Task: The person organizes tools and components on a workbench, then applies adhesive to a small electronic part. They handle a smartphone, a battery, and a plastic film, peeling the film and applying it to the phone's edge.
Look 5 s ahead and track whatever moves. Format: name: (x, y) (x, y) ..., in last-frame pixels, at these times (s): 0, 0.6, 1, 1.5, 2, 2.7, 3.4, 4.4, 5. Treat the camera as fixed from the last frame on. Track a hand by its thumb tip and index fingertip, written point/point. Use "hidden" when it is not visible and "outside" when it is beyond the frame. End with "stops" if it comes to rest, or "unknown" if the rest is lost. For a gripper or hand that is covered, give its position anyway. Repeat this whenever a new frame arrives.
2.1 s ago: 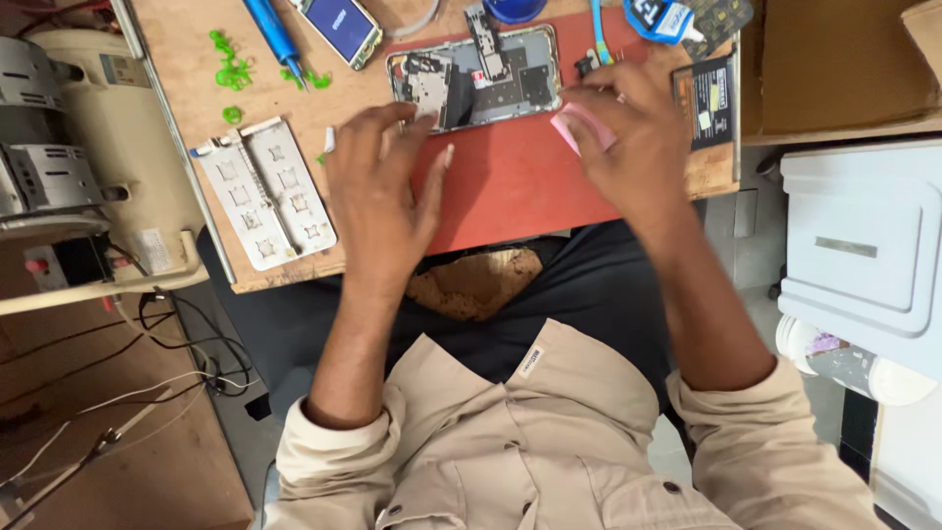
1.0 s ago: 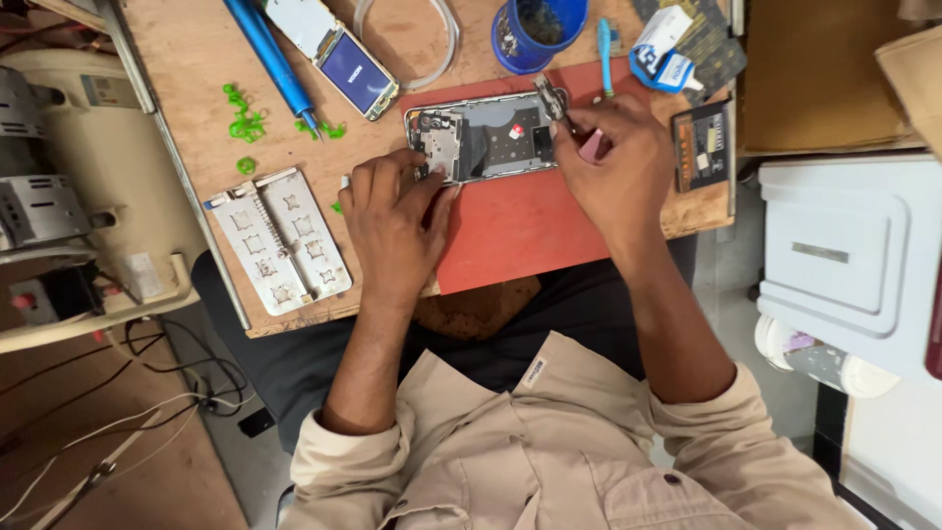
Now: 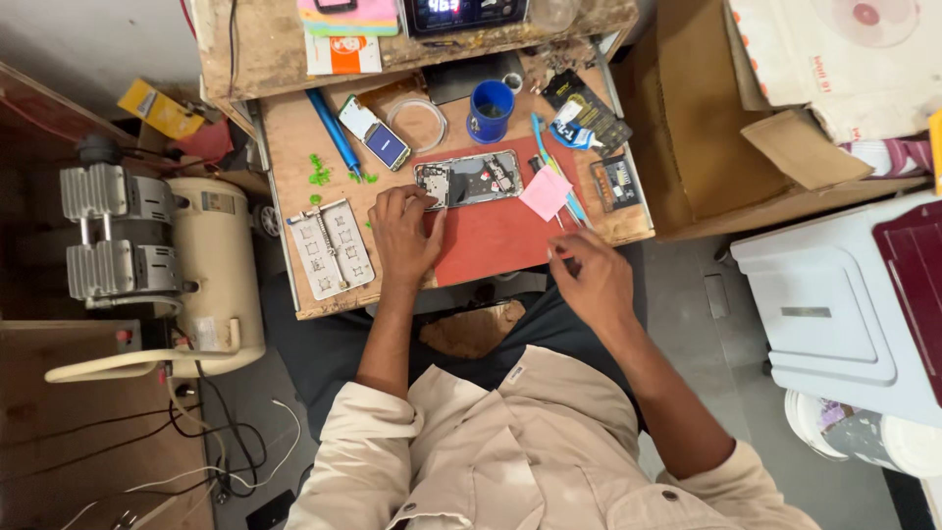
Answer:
opened smartphone chassis: (468, 180) (461, 175) (450, 181) (311, 153) (267, 117) (266, 132) stops
pink paper note: (546, 193) (546, 193) (546, 193) (546, 193) (546, 193) (546, 193) (546, 193) (598, 125) (560, 84)
black and pink screwdriver: (534, 163) (534, 163) (534, 163) (534, 163) (534, 163) (534, 163) (534, 163) (534, 163) (515, 203)
left hand: (443, 212)/(433, 202) (444, 212)/(437, 201) (426, 216)/(426, 216) (304, 202)/(301, 203) (288, 151)/(284, 149) (453, 232)/(431, 180) (468, 242)/(440, 192) (472, 240)/(444, 190) (487, 239)/(475, 198)
right hand: (553, 255)/(553, 242) (579, 265)/(580, 251) (580, 284)/(579, 271) (538, 257)/(536, 244) (509, 228)/(507, 214) (459, 222)/(465, 169) (469, 228)/(484, 179) (607, 140)/(611, 129) (582, 193)/(616, 148)

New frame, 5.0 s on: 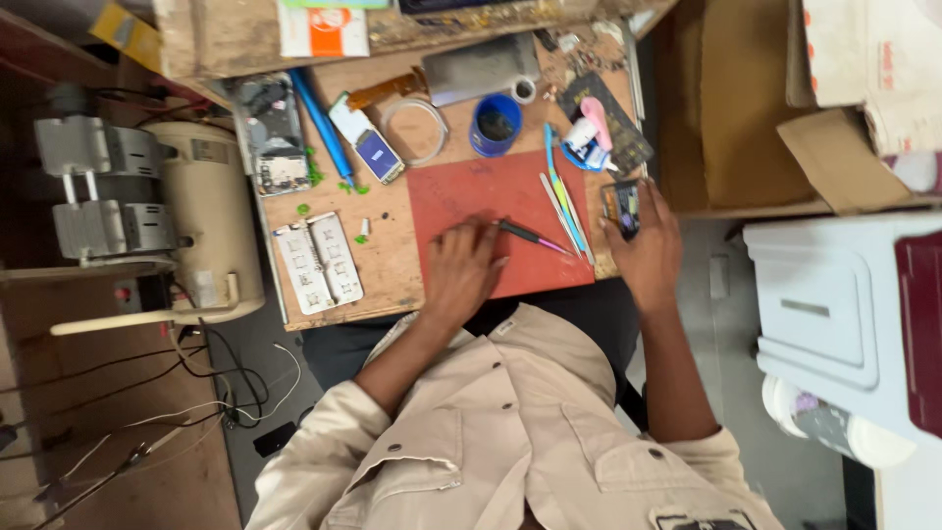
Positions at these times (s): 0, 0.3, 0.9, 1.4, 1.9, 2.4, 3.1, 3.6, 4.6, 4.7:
blue and green toothbrush: (562, 191) (562, 191) (562, 191) (561, 187) (573, 176) (534, 184) (527, 192) (522, 197) (504, 213) (512, 216)
black and pink screwdriver: (533, 237) (543, 229) (557, 225) (553, 200) (571, 196) (547, 207) (539, 229) (539, 233) (531, 259) (546, 261)
metal tweezers: (558, 211) (558, 211) (558, 211) hidden hidden hidden (526, 264) (528, 265) (517, 277) (531, 282)
green plastic scraps: (312, 169) (312, 169) (312, 169) (312, 169) (312, 169) (312, 169) (312, 169) (338, 199) hidden hidden
left hand: (502, 265)/(491, 223) (530, 232)/(520, 199) (542, 225)/(535, 190) (505, 269)/(513, 235) (505, 275)/(511, 250) (331, 285)/(310, 276) (305, 228)/(292, 222) (315, 205)/(308, 171) unknown
right hand: (604, 222)/(645, 179) (598, 226)/(629, 192) (606, 226)/(628, 199) (547, 218)/(572, 186) (570, 213)/(589, 175) (552, 219)/(559, 181) (527, 232)/(539, 194) (527, 233)/(534, 205) (518, 258)/(523, 226) (529, 257)/(537, 227)

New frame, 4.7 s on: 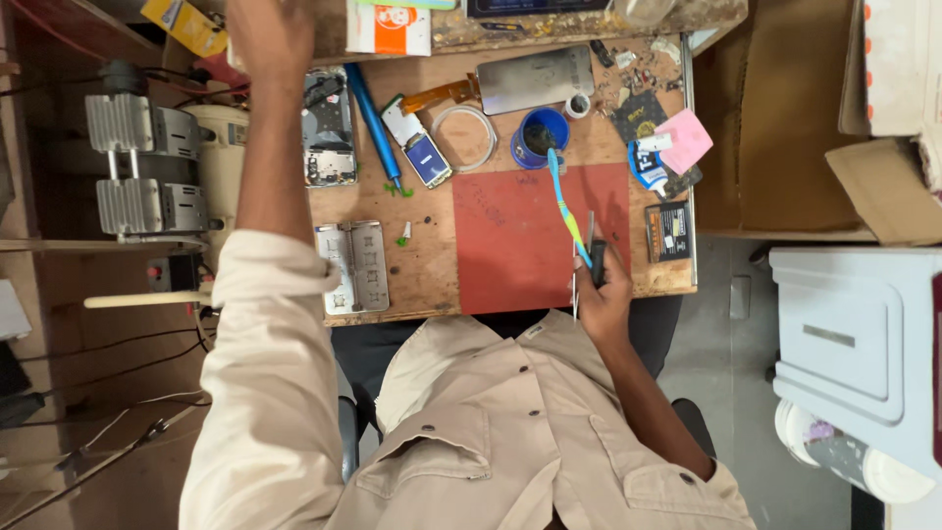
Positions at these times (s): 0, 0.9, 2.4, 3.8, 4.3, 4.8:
blue and green toothbrush: (568, 215) (585, 216) (581, 216) (581, 212) (560, 233) (490, 229)
black and pink screwdriver: (598, 264) (609, 261) (605, 260) (605, 259) (599, 281) (530, 252)
metal tweezers: (575, 283) (588, 285) (587, 272) (592, 262) hidden hidden
left hand: outside (387, 197)/(386, 194) (386, 229)/(388, 224) outside (401, 229)/(417, 210) (409, 242)/(411, 233)
right hand: (575, 258)/(587, 228) (591, 253)/(602, 225) (587, 254)/(596, 225) (585, 251)/(594, 220) (593, 281)/(591, 245) (538, 252)/(517, 226)

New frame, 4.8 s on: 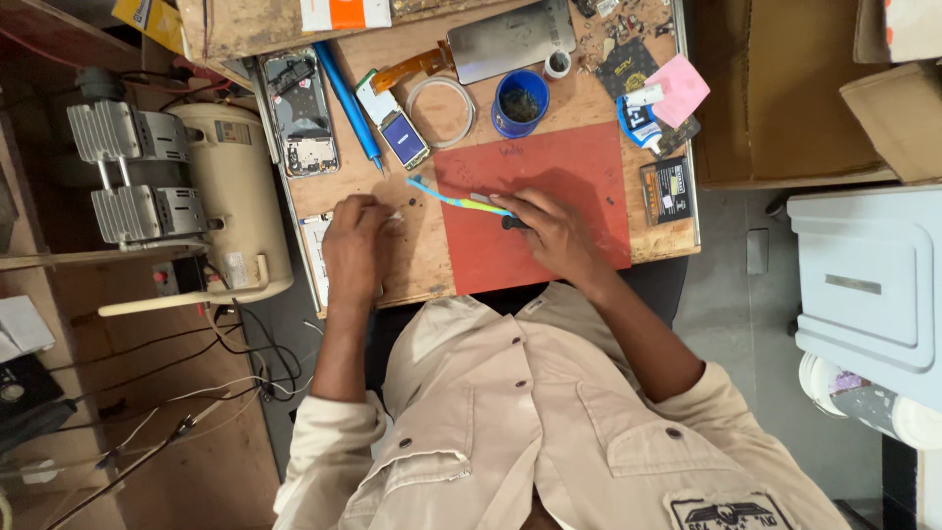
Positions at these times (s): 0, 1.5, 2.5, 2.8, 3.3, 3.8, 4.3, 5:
blue and green toothbrush: (468, 203) (363, 229) (329, 249) (349, 250) (414, 246) (414, 228) (400, 216) (395, 224)
black and pink screwdriver: (512, 224) hidden (406, 235) (424, 240) (374, 241) stops
small Nokia phone with blue screen: (393, 122) (393, 122) (393, 122) (393, 122) (393, 122) (393, 122) (391, 116) (436, 146)
left hand: (387, 225)/(388, 215) (352, 250)/(356, 239) (333, 248)/(331, 269) (355, 254)/(350, 271) (409, 256)/(403, 248) (405, 233)/(404, 216) (413, 249)/(407, 236) (380, 172)/(392, 162)
right hand: (523, 223)/(496, 197) (401, 224)/(397, 209) (398, 240)/(400, 236) (408, 222)/(405, 167) (449, 262)/(437, 240) (431, 257)/(434, 248) (408, 159)/(412, 96) (467, 146)/(462, 130)

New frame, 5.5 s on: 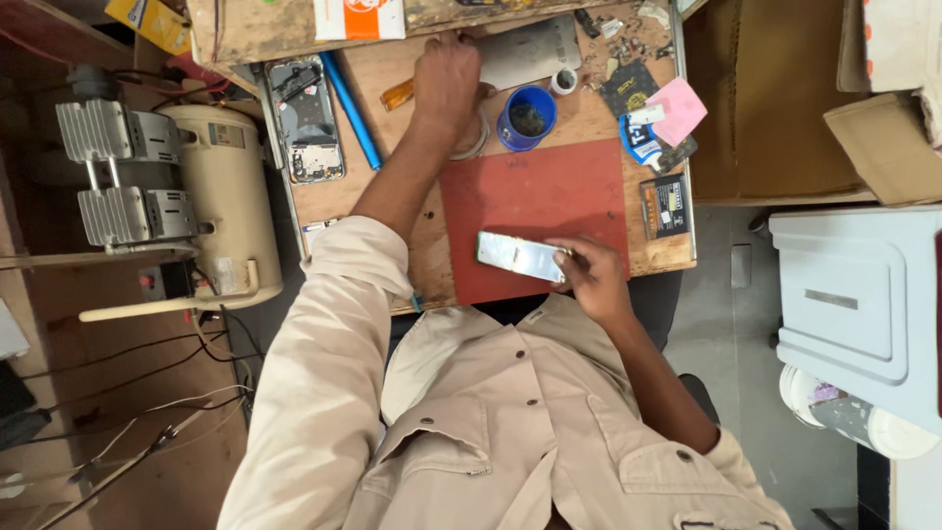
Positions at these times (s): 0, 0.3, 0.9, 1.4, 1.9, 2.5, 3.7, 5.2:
small Nokia phone with blue screen: (523, 258) (522, 256) (455, 170) (417, 58) (423, 47) stops
phone display panel with orange flex cable: (523, 54) (525, 50) (264, 60) (156, 226) (185, 176) hidden hidden hidden
blue and white glue tube: (640, 138) (640, 138) (640, 138) (640, 138) (640, 138) (640, 138) (628, 125) (503, 271)
small white glue cap: hidden hidden hidden hidden (474, 263) (496, 268) hidden (559, 261)
left hand: (491, 91)/(462, 40) (494, 78)/(469, 43) (212, 91)/(227, 102) (159, 284)/(179, 290) (195, 226)/(210, 235) (169, 117)/(177, 116) (520, 263)/(528, 242) (530, 276)/(535, 243)
right hand: (558, 252)/(549, 240) (560, 252)/(549, 243) (492, 188)/(482, 172) (460, 73)/(448, 64) (470, 265)/(453, 260) (496, 265)/(483, 260) (633, 169)/(652, 155) (563, 249)/(552, 248)

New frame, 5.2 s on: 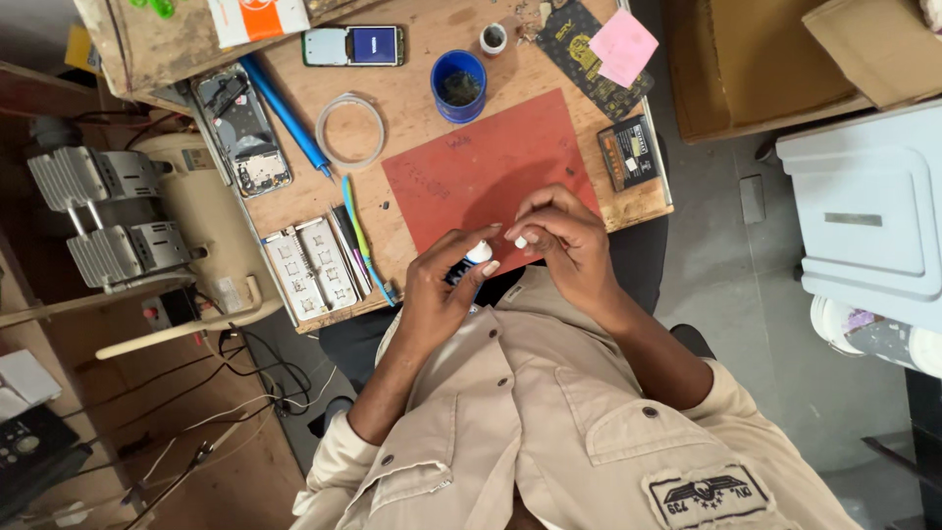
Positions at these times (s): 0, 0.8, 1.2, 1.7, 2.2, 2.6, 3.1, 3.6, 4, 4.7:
blue and white glue tube: (471, 261) (471, 268) (474, 272) (477, 270) (468, 223) (471, 228) (475, 232) (454, 240) stops
small white glue cap: (521, 241) (499, 234) (498, 245) (494, 245) (501, 211) (502, 222) (490, 220) (487, 236) stops
left hand: (493, 263)/(493, 228) (498, 266)/(492, 229) (497, 274)/(492, 237) (488, 276)/(490, 241) (484, 237)/(470, 210) (477, 235)/(475, 211) (481, 240)/(480, 220) (477, 254)/(474, 225) stops
right hand: (524, 228)/(512, 230) (508, 218)/(504, 211) (514, 229)/(505, 224) (501, 228)/(496, 227) (507, 213)/(501, 205) (514, 216)/(500, 215) (492, 212)/(489, 215) (509, 235)/(491, 226) (499, 232)/(496, 233) (497, 226)/(493, 225)

